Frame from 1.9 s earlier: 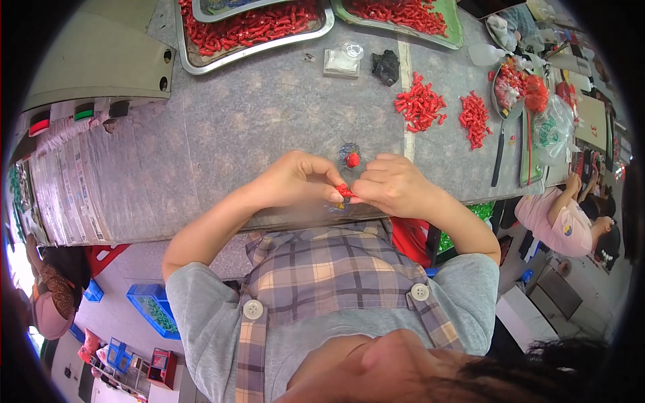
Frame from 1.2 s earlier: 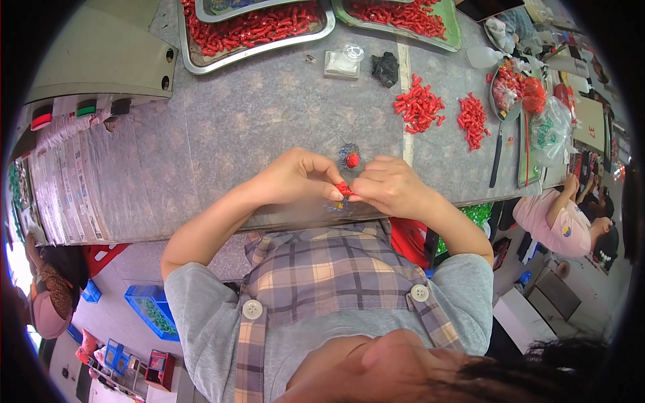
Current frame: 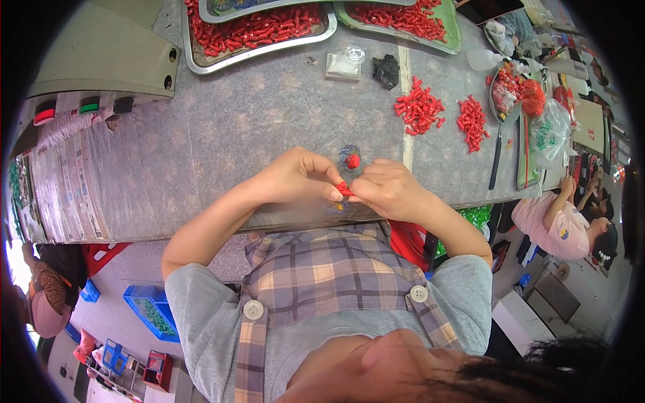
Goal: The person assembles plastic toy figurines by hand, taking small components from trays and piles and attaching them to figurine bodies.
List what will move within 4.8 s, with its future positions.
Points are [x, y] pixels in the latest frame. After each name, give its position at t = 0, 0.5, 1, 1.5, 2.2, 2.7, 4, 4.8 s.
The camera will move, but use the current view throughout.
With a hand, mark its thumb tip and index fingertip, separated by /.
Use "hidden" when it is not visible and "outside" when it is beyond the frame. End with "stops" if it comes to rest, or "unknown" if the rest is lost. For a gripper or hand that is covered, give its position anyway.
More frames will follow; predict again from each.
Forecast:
red figurine with blue base: [342, 190] [342, 191] [342, 190] [341, 190] [342, 189] [342, 190] [338, 175] [309, 138]
left hand: [338, 198]/[341, 191] [337, 198]/[341, 191] [337, 197]/[341, 190] [337, 197]/[341, 190] [337, 197]/[341, 191] [338, 197]/[341, 190] [336, 174]/[355, 174] [319, 146]/[326, 141]
right hand: [350, 200]/[365, 194] [349, 201]/[364, 194] [349, 200]/[366, 194] [349, 200]/[365, 193] [348, 200]/[365, 194] [348, 200]/[366, 194] [350, 164]/[345, 156] [456, 126]/[462, 124]

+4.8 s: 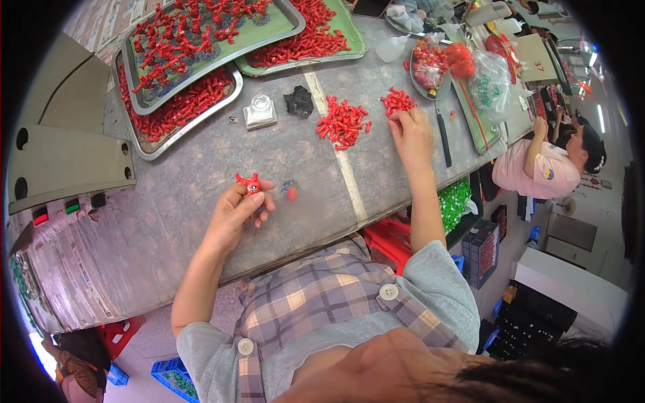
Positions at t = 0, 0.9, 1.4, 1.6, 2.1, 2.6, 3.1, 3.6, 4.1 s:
red figurine with blue base: [252, 186] [265, 186] [254, 168] [251, 164] [247, 164] [252, 163] [255, 168] [260, 173] [269, 183]
small red plastic arm: hidden [297, 187] [285, 102] [269, 96] [274, 96] [270, 96] [275, 119] [271, 167] [281, 181]
left hand: [261, 191]/[269, 184] [287, 190]/[292, 188] [268, 168]/[276, 162] [254, 163]/[265, 155] [247, 160]/[260, 165] [250, 164]/[260, 158] [254, 172]/[253, 160] [264, 182]/[256, 166] [271, 189]/[261, 177]
right hand: [391, 122]/[396, 118] [295, 197]/[291, 176] [291, 112]/[287, 102] [281, 101]/[276, 92] [281, 99]/[279, 90] [276, 103]/[271, 93] [280, 128]/[276, 116] [274, 172]/[269, 161] [283, 188]/[277, 171]

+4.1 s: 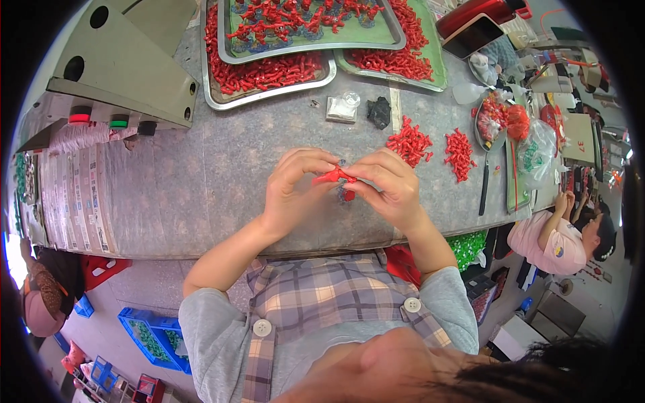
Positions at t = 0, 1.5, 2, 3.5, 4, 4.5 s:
red figurine with blue base: [336, 175] [347, 206] [352, 221] stops
small red plastic arm: [349, 177] [360, 212] hidden hidden hidden hidden
left hand: [333, 181]/[330, 167] [350, 217]/[343, 202] [342, 217]/[347, 214] unknown
right hand: [347, 184]/[350, 167] [355, 224]/[367, 210] [362, 229]/[374, 217] [361, 237]/[375, 225] stops

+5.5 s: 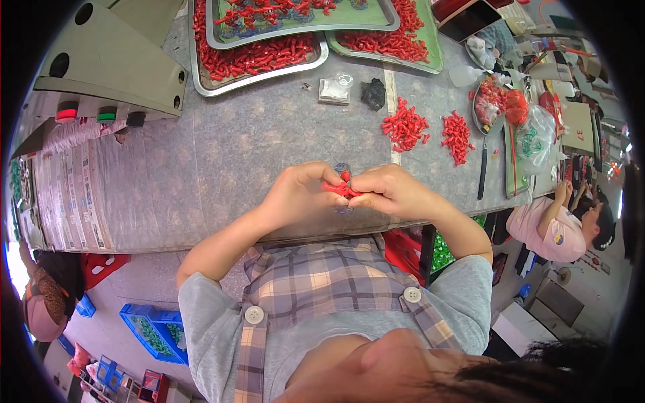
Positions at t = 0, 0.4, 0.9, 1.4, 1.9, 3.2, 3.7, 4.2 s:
red figurine with blue base: [343, 190] [343, 190] [339, 188] [342, 190] [325, 159] hidden hidden hidden
red figurine with blue base: [345, 174] [345, 174] [345, 174] [345, 174] [345, 174] [342, 179] [332, 153] [330, 155]
small red plastic arm: [354, 192] [354, 192] [352, 191] [346, 176] [339, 161] hidden hidden hidden
small red plastic arm: hidden hidden hidden hidden hidden hidden [394, 113] [352, 155]
right hand: [350, 207]/[361, 196] [350, 206]/[362, 195] [346, 206]/[364, 192] [349, 204]/[365, 192] [358, 192]/[375, 178] [396, 124]/[399, 118] [397, 118]/[400, 112] [357, 160]/[356, 152]

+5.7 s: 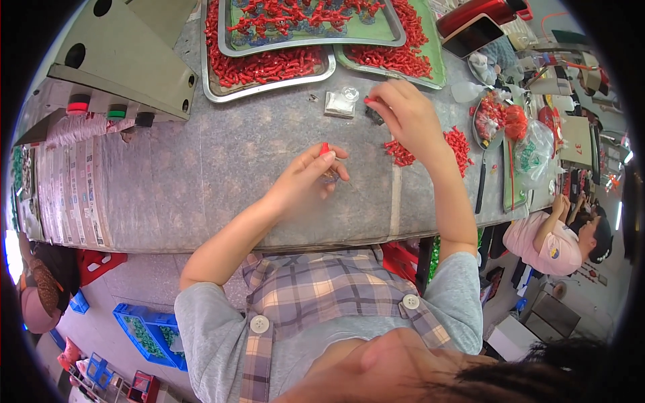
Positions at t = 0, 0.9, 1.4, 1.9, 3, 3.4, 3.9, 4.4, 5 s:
red figurine with blue base: [326, 154] [326, 157] [326, 151] [336, 162] [345, 195] [347, 198] [348, 209] [347, 215] [345, 214]
small red plastic arm: [370, 101] [359, 92] [355, 94] [351, 158] [355, 196] [357, 202] [358, 213] [357, 218] [355, 217]
left hand: [335, 149]/[344, 158] [325, 141]/[344, 154] [323, 140]/[339, 138] [331, 152]/[340, 161] [342, 206]/[345, 191] [342, 208]/[346, 195] [344, 215]/[347, 203] [343, 219]/[347, 212] [342, 219]/[344, 213]
right hand: [372, 105]/[378, 101] [364, 92]/[367, 87] [359, 94]/[365, 89] [354, 161]/[357, 152] [365, 196]/[372, 192] [365, 205]/[375, 201] [364, 220]/[377, 213] [360, 226]/[372, 218] [356, 227]/[366, 218]

